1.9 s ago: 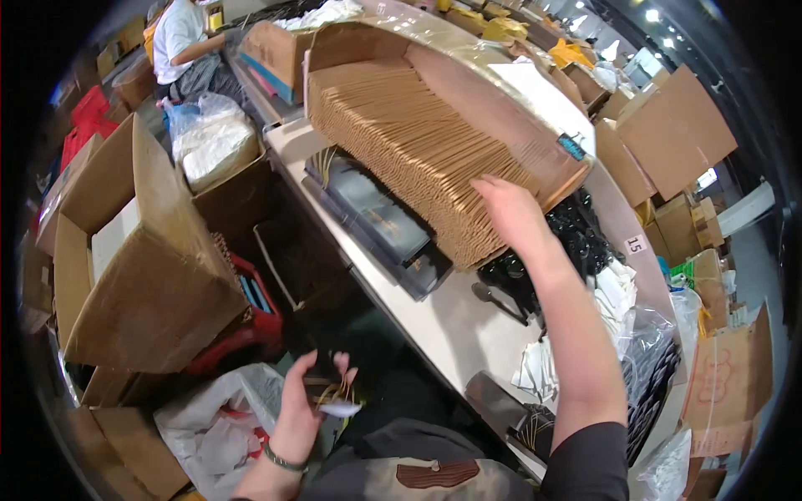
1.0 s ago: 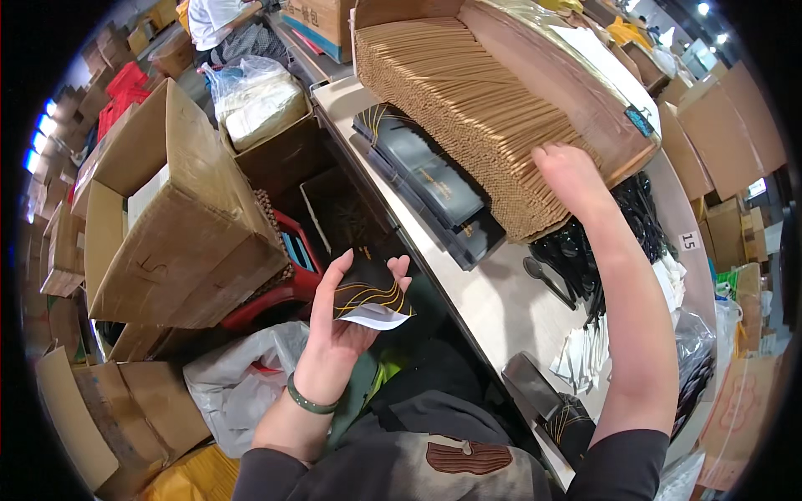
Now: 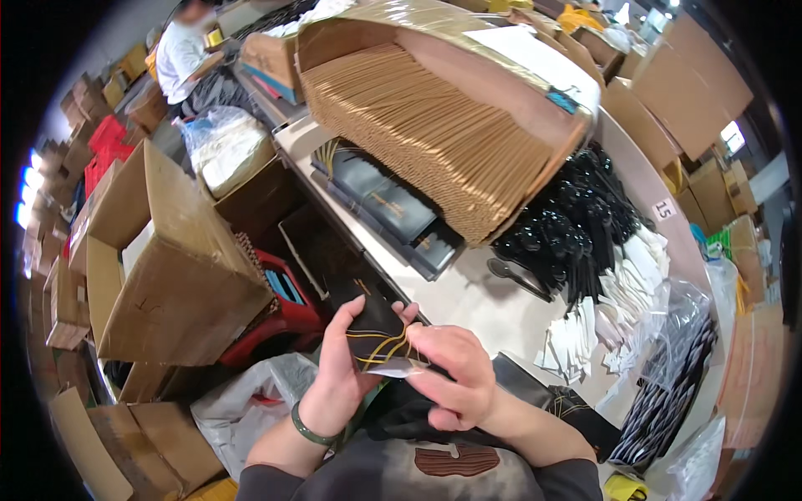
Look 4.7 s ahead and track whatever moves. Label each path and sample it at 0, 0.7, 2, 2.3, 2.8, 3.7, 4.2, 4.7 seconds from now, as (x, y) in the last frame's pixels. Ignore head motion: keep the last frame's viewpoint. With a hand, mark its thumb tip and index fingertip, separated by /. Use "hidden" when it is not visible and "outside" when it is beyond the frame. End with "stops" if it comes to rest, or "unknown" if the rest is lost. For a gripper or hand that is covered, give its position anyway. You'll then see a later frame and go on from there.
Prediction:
black paper sleeve with gold lines: (375, 333) (529, 275) hidden hidden hidden hidden hidden hidden
small white toothpick packet: hidden hidden hidden hidden hidden (607, 365) (599, 384) hidden
left hand: (358, 298)/(394, 303) (479, 314)/(492, 264) (542, 354)/(571, 340) (552, 356)/(576, 336) (568, 330)/(597, 304) (591, 332)/(617, 314) (555, 338)/(591, 314) (496, 290)/(499, 284)
right hand: (406, 395)/(403, 344) (547, 295)/(563, 275) (589, 387)/(592, 392) (598, 369)/(598, 367) (614, 363)/(617, 360) (608, 355)/(599, 352) (593, 383)/(593, 379) (559, 356)/(564, 345)

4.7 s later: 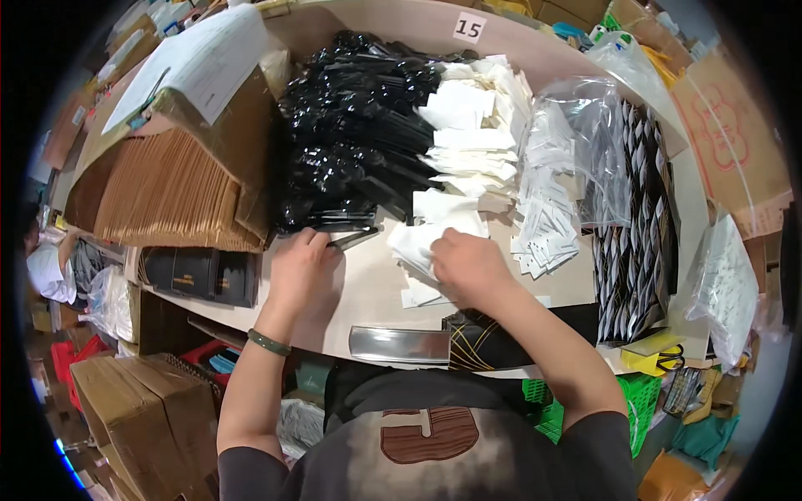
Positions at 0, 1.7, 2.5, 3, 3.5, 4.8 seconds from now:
long metal scoop: (400, 346) (400, 346) (400, 346) (409, 310) (414, 294) (447, 241)
black paper sleeve with gold lines: (508, 338) (517, 327) (515, 326) (511, 329) (611, 321) hidden
black plastic spoon: (343, 239) (403, 328) (403, 328) hidden hidden hidden
folded white napkin: (417, 245) (386, 310) (386, 310) hidden hidden hidden
brown paper-wrapped chopsticks: hidden hidden (339, 314) (413, 299) hidden hidden
bunch of filled black and gold sleeves: hidden hidden hidden hidden (693, 232) (664, 222)
left hand: (326, 257)/(323, 251) (187, 197)/(184, 188) (299, 314)/(306, 308) (401, 312)/(394, 289) (353, 278)/(355, 269) (397, 286)/(383, 273)
right hand: (437, 275)/(435, 261) (419, 348)/(412, 325) (441, 352)/(428, 330) (433, 342)/(439, 322) (506, 315)/(518, 308) (662, 261)/(670, 251)

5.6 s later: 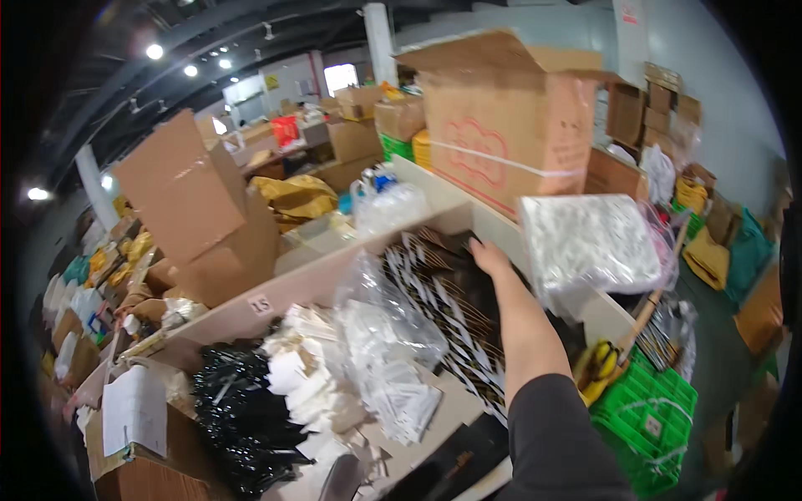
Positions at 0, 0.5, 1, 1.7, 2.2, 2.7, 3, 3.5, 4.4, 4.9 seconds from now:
long metal scoop: (340, 480) (345, 471) (356, 483) (371, 469) (392, 471) (371, 478) (370, 479) (374, 479) outside outside
bunch of filled black and gold sleeves: (457, 263) (471, 276) (480, 269) (452, 260) (476, 276) (520, 318) (519, 320) (469, 254) (498, 313) (498, 313)
black paper sleeve with gold lines: (432, 470) (432, 470) (432, 470) (432, 470) (432, 470) (432, 470) (432, 470) (432, 470) (433, 481) (416, 489)
left hand: outside outside outside outside (383, 500)/(366, 493) outside outside outside outside outside
right hand: (477, 236)/(485, 242) (499, 288)/(506, 292) (491, 263)/(512, 262) (460, 227)/(470, 241) (494, 279)/(517, 260) (534, 317)/(549, 314) (535, 304)/(538, 330) (500, 226)/(482, 248) (455, 494)/(432, 470) outside

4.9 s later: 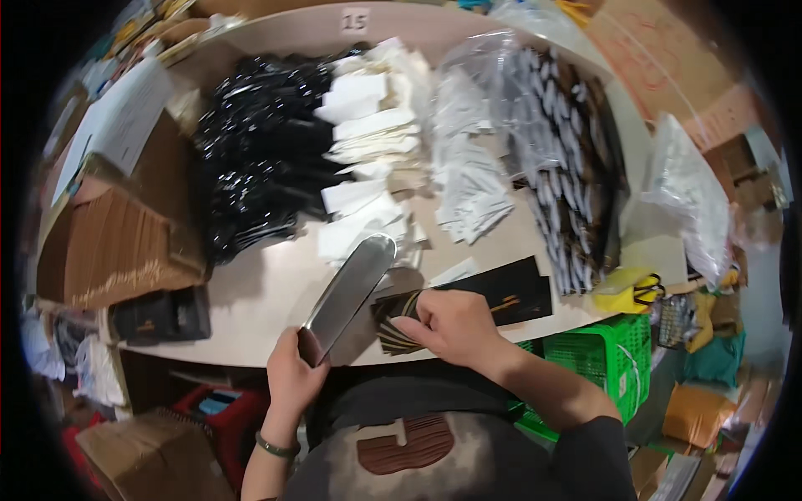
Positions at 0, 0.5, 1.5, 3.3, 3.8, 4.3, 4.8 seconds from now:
long metal scoop: (347, 298) (348, 340) (341, 325) (310, 349) (315, 325) (332, 322) (332, 322)
sealed plastic bag of white packets: (689, 198) (689, 198) (689, 198) (690, 204) (704, 212) stops
small white toothpick packet: hidden hidden hidden hidden (486, 189) (418, 250) (337, 324)
folded white napkin: hidden hidden hidden hidden (366, 237) (358, 236) (329, 323)
left hand: (328, 358)/(312, 340) (310, 389)/(294, 360) (330, 365)/(323, 319) (412, 354)/(398, 291) (397, 341)/(394, 285) (258, 257)/(262, 250) (279, 267)/(277, 259)
right hand: (397, 331)/(423, 320) (383, 336)/(405, 336) (372, 326)/(376, 320) (719, 220)/(727, 216) (485, 195)/(483, 196) (378, 272)/(376, 267) (351, 327)/(349, 317)

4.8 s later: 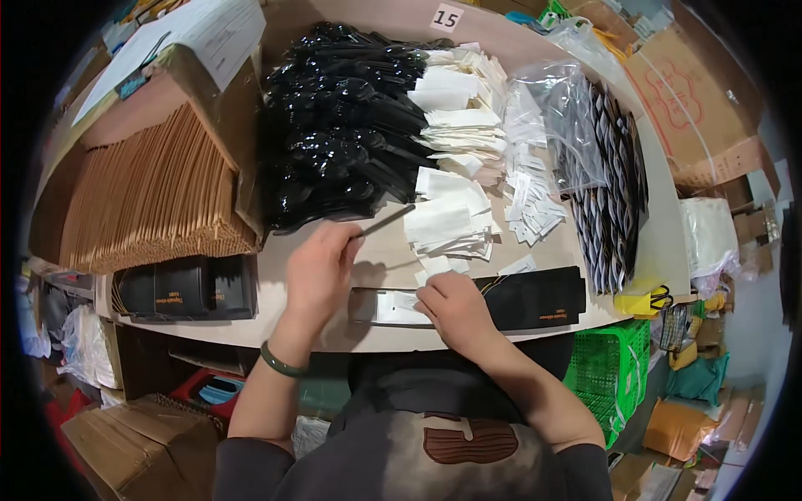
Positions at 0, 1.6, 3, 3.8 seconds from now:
long metal scoop: (391, 307) (391, 307) (397, 314) (406, 300)
black paper sleeve with gold lines: (516, 301) (519, 294) (515, 299) (562, 303)
black plastic spoon: (378, 224) (386, 302) hidden hidden
left hand: (354, 242)/(355, 233) (167, 204)/(160, 189) (405, 313)/(404, 304) (390, 295)/(396, 288)
right hand: (419, 312)/(419, 302) (428, 332)/(411, 309) (450, 337)/(456, 308) (479, 316)/(483, 309)

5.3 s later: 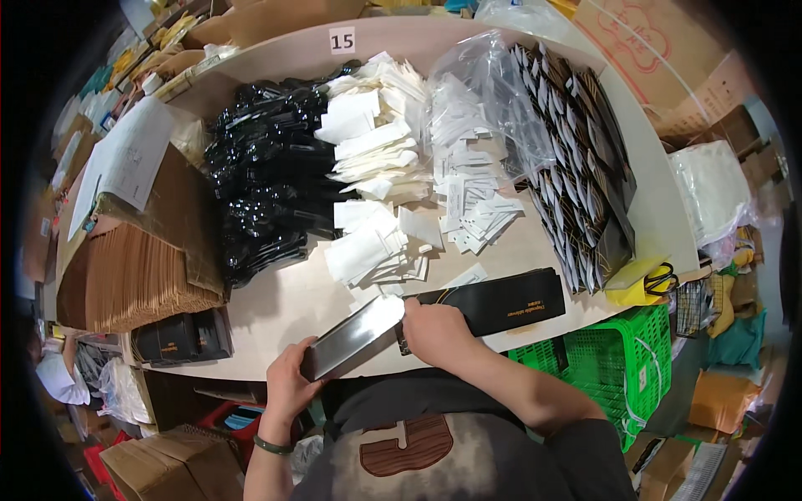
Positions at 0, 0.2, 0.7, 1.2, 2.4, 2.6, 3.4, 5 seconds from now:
long metal scoop: (353, 337) (354, 345) (358, 328) (357, 321) (361, 338) (331, 344) (331, 344) (344, 319)
black paper sleeve with gold lines: (486, 306) (487, 306) (475, 308) (476, 311) (462, 309) (482, 307) (477, 311) (491, 313)
small white toothpick packet: hidden hidden hidden hidden hidden (465, 244) hidden (368, 317)
folded white napkin: (421, 227) (421, 227) (421, 227) (421, 227) (421, 227) (421, 227) (415, 230) (352, 314)
black plastic spoon: hidden hidden hidden hidden hidden hidden (284, 257) (347, 321)
left hand: (324, 378)/(312, 342) (316, 382)/(311, 345) (348, 383)/(334, 346) (336, 370)/(321, 346) (378, 368)/(372, 316) (442, 350)/(441, 287) (273, 253)/(286, 225) (132, 282)/(131, 274)
right hand: (405, 326)/(416, 318) (404, 324)/(415, 318) (432, 343)/(435, 317) (397, 336)/(419, 332) (438, 284)/(438, 281) (475, 271)/(475, 267) (431, 246)/(437, 241) (392, 344)/(379, 328)

